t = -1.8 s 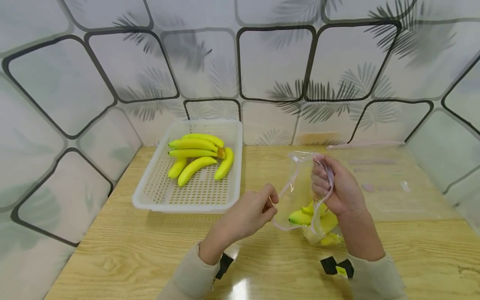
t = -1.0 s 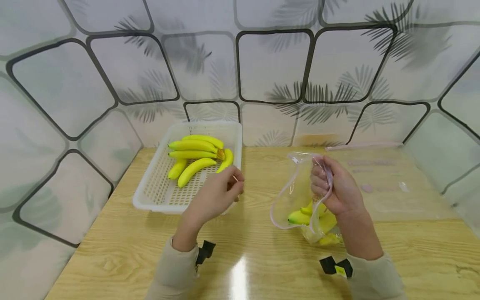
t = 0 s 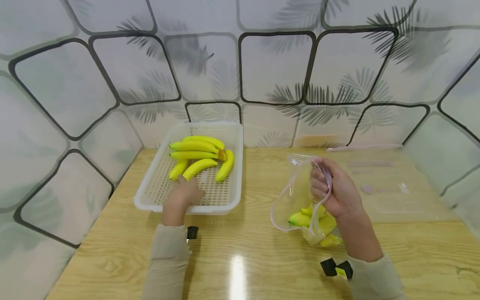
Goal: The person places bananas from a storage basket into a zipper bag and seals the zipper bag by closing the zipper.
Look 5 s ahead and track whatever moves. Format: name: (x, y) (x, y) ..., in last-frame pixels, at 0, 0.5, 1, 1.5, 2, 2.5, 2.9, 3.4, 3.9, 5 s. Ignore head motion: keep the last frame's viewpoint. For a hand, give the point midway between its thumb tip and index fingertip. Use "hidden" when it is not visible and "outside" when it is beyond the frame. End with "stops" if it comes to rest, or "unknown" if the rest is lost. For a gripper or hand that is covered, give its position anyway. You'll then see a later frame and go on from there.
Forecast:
yellow banana: (197, 167) (198, 167) (199, 167) (202, 168) (204, 172) (205, 173) (202, 178) (200, 165) (222, 159) (285, 207)
left hand: (196, 184) (194, 190) (194, 188) (199, 185) (198, 190) (203, 188) (197, 186) (192, 168) (215, 169) (275, 211)

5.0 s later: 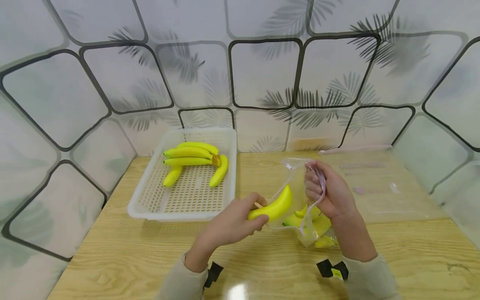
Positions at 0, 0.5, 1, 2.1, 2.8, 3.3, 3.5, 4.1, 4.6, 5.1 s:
clear zipper bag with bananas: (302, 206) (303, 206) (305, 206) (307, 204) (296, 194) (294, 197) (294, 198) (294, 195) (292, 190) (295, 189)
yellow banana: (276, 208) (280, 204) (285, 213) (289, 214) hidden hidden hidden hidden hidden hidden
left hand: (268, 213) (272, 208) (271, 213) (270, 203) (270, 152) (289, 156) (280, 161) (278, 202) (267, 190) (243, 169)
right hand: (312, 163) (312, 164) (313, 164) (318, 158) (332, 150) (320, 153) (322, 153) (328, 148) (322, 138) (343, 149)

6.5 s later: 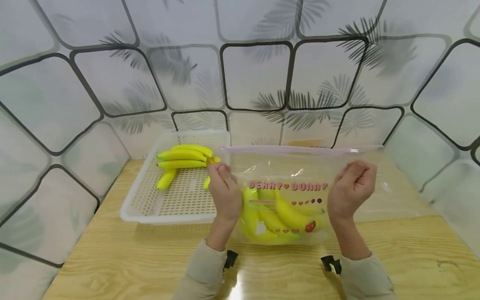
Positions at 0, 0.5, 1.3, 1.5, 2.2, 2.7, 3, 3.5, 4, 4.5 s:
clear zipper bag with bananas: (285, 197) (278, 190) (279, 197) (280, 197) (284, 204) (283, 199) (281, 196) (285, 198) (284, 205) (284, 204)
left hand: (225, 166) (220, 163) (219, 169) (222, 167) (228, 168) (228, 163) (223, 158) (299, 180) (312, 181) (308, 179)
right hand: (353, 163) (343, 160) (343, 167) (347, 168) (351, 166) (352, 165) (349, 163) (340, 168) (319, 177) (317, 177)

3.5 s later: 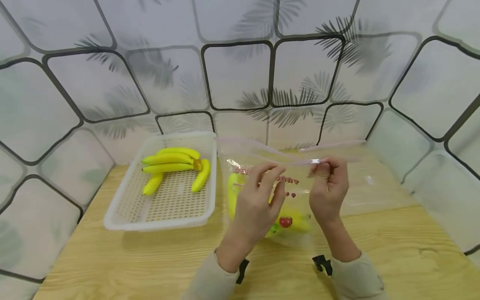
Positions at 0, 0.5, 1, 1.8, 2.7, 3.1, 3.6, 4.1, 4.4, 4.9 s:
left hand: (280, 174) (294, 174) (289, 173) (284, 172) (282, 176) (280, 176) (278, 175) (276, 174) (275, 174) (272, 172)
right hand: (321, 160) (300, 170) (298, 170) (308, 163) (303, 167) (309, 165) (315, 161) (321, 158) (324, 157) (329, 155)

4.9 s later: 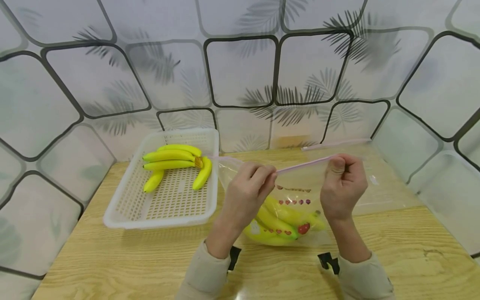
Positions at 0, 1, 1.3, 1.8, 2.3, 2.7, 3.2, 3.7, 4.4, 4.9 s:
clear zipper bag with bananas: (279, 202) (283, 203) (285, 202) (287, 202) (289, 201) (288, 201) (289, 201) (290, 201) (291, 199) (293, 195)
left hand: (276, 173) (268, 171) (266, 170) (263, 168) (260, 167) (257, 167) (251, 166) (242, 165) (229, 162) (241, 166)
right hand: (335, 156) (344, 153) (346, 153) (351, 153) unknown

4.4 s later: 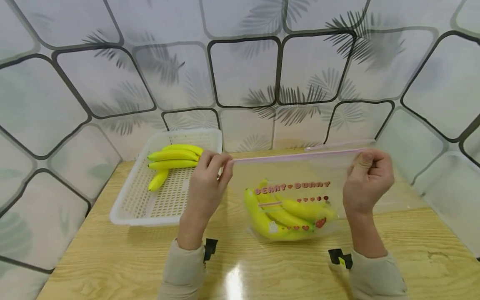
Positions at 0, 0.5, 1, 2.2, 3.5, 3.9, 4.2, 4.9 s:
clear zipper bag with bananas: (293, 197) (295, 194) (295, 194) (279, 178) (285, 168) (280, 166) (275, 163) (274, 166)
left hand: (232, 160) (243, 165) (265, 190) (258, 182) (262, 181) (260, 179) (254, 176) (258, 174)
right hand: (362, 151) (365, 153) (363, 155) (303, 183) (296, 187) (300, 178) (304, 168) (298, 175)

